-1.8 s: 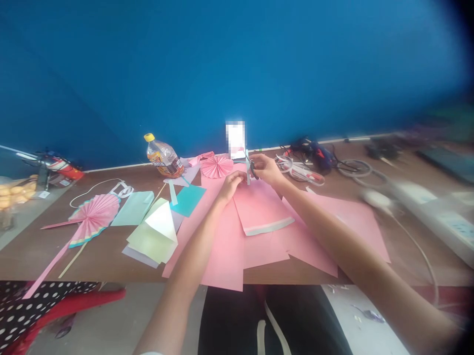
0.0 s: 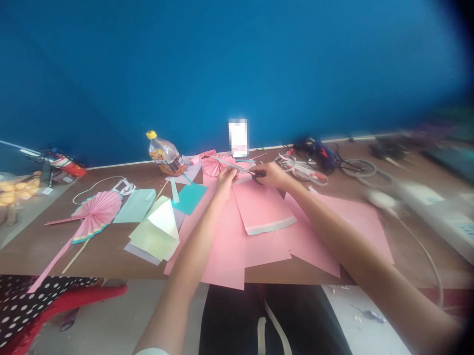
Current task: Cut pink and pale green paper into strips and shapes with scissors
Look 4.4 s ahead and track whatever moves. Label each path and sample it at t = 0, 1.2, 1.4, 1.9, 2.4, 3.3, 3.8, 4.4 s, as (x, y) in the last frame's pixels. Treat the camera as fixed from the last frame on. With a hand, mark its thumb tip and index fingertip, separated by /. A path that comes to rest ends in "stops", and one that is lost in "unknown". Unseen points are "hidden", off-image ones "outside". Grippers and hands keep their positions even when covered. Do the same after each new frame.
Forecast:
dark-handled scissors: (249, 172) (259, 166) (253, 166) (250, 169) (251, 172) stops
left hand: (237, 169)/(235, 170) (240, 171)/(240, 173) (243, 172)/(242, 175) (247, 174)/(247, 176) (239, 169)/(238, 171) (237, 169)/(236, 170) (236, 169)/(236, 171) (239, 169)/(240, 171)
right hand: (258, 178)/(249, 172) (255, 169)/(255, 162) (250, 174)/(250, 166) (249, 176)/(248, 169) (259, 178)/(251, 173) stops

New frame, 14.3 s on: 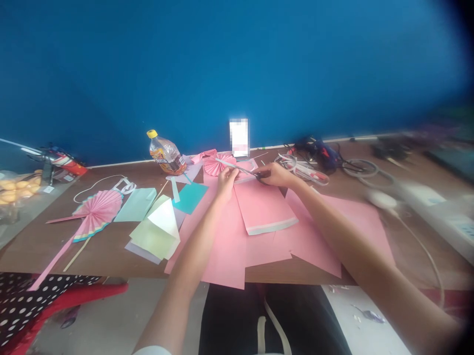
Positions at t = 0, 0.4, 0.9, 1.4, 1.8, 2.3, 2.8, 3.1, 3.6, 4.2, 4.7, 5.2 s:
dark-handled scissors: (253, 174) (253, 173) (253, 173) (252, 174) (251, 173) (250, 172) (249, 173) (248, 172) (248, 172) (250, 167) (262, 161) (256, 164)
pale green paper strip: (228, 165) (232, 165) (234, 166) (238, 167) (239, 167) (240, 166) (240, 167) (240, 166) (239, 167) stops
right hand: (261, 180)/(252, 175) (261, 179)/(252, 174) (260, 179)/(252, 174) (259, 179)/(250, 174) (259, 179)/(249, 174) (256, 179)/(247, 173) (255, 179)/(246, 174) (254, 179)/(245, 172) (253, 178)/(245, 171) (253, 174)/(247, 166) (258, 161)/(257, 161) (255, 170)/(254, 165)

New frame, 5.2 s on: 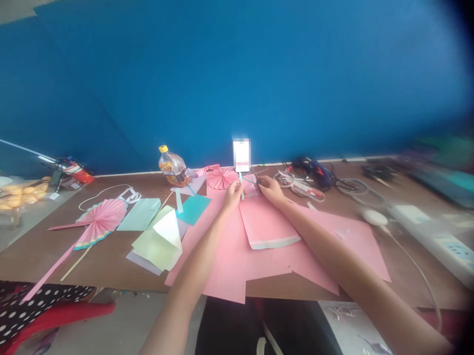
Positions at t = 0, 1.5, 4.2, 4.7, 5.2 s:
dark-handled scissors: (257, 179) (262, 182) (271, 182) (266, 168) (270, 173)
pale green paper strip: (241, 184) (242, 187) (251, 177) (251, 177) hidden
pale green paper strip: (179, 201) (179, 201) (222, 188) (250, 194) (255, 188)
left hand: (245, 184)/(245, 186) (244, 184)/(245, 183) (218, 178)/(213, 174) (249, 182)/(248, 179) (250, 185)/(244, 173)
right hand: (257, 185)/(256, 180) (265, 186)/(262, 186) (271, 183)/(268, 184) (267, 171)/(264, 171) (267, 181)/(266, 175)

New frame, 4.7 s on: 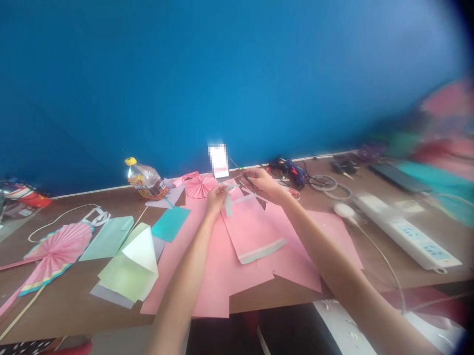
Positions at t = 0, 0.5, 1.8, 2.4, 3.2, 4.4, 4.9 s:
dark-handled scissors: (242, 175) (247, 179) (243, 190) (243, 189) (247, 189) (251, 203) (251, 202)
pale green paper strip: (228, 203) (232, 196) (239, 196) (237, 197) (230, 191) (223, 190) (223, 190)
left hand: (229, 189)/(227, 186) (229, 192)/(224, 180) (240, 197)/(236, 188) (237, 195)/(236, 202) (237, 195)/(238, 200) (232, 191)/(234, 198) (233, 193)/(236, 198)
right hand: (243, 178)/(241, 177) (245, 187)/(244, 181) (244, 200)/(242, 188) (244, 199)/(243, 187) (244, 198)/(245, 190) (253, 209)/(248, 205) (253, 210)/(248, 205)

